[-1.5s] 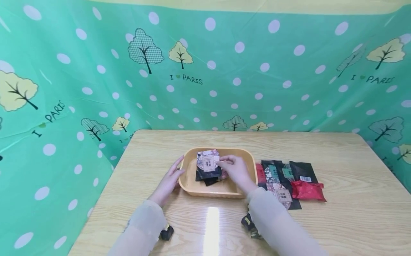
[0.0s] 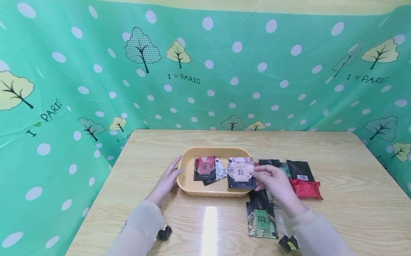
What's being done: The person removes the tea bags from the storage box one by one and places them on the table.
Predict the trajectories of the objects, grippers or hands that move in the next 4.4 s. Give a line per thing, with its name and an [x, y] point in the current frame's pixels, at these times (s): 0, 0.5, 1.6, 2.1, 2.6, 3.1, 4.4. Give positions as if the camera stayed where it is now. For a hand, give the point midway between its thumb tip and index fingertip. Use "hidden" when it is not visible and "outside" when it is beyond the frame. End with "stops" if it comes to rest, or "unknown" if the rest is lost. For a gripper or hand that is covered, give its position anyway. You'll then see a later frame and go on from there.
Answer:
pink floral and black tea bag: [241, 173] [250, 184] [274, 209] [278, 217] [279, 221] stops
right hand: [251, 172] [260, 184] [286, 211] [289, 218] [289, 225] stops

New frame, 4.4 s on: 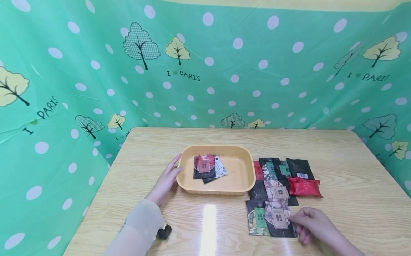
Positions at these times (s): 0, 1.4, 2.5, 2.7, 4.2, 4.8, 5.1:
red floral and black tea bag: [204, 166] [204, 166] [204, 166] [204, 166] [201, 167] [195, 171] [195, 171]
right hand: [291, 224] [264, 195] [234, 174] [228, 173] [211, 169] [205, 169] [203, 170]

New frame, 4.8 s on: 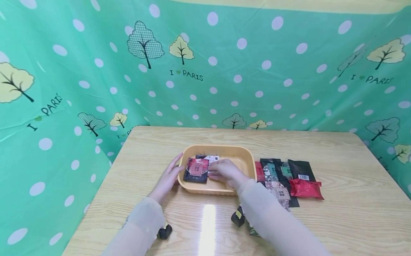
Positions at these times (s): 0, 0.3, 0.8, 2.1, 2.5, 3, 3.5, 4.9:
red floral and black tea bag: [196, 171] [196, 171] [197, 171] [229, 165] [238, 169] [249, 176] [266, 187] hidden
right hand: [206, 169] [204, 170] [201, 171] [237, 165] [248, 169] [261, 178] [277, 189] unknown

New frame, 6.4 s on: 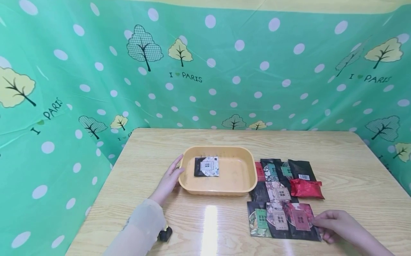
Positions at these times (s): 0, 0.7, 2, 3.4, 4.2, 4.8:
right hand: [312, 225] [312, 226] [301, 210] [262, 187] [233, 176] [222, 171]

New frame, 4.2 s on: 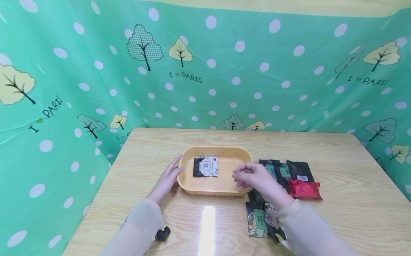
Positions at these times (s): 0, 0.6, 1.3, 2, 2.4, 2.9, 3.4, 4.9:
white floral and black tea bag: [205, 167] [205, 167] [205, 167] [202, 168] [201, 168] [200, 168] [203, 162] [245, 161]
right hand: [232, 176] [221, 171] [219, 170] [213, 170] [209, 171] [207, 170] [211, 167] [257, 167]

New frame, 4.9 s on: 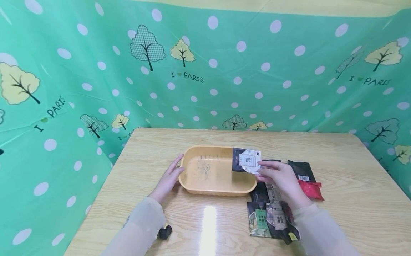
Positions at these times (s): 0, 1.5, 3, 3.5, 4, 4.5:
white floral and black tea bag: [247, 161] [276, 180] [317, 217] [317, 218] stops
right hand: [258, 167] [288, 190] [331, 225] [330, 227] [333, 228] [334, 229]

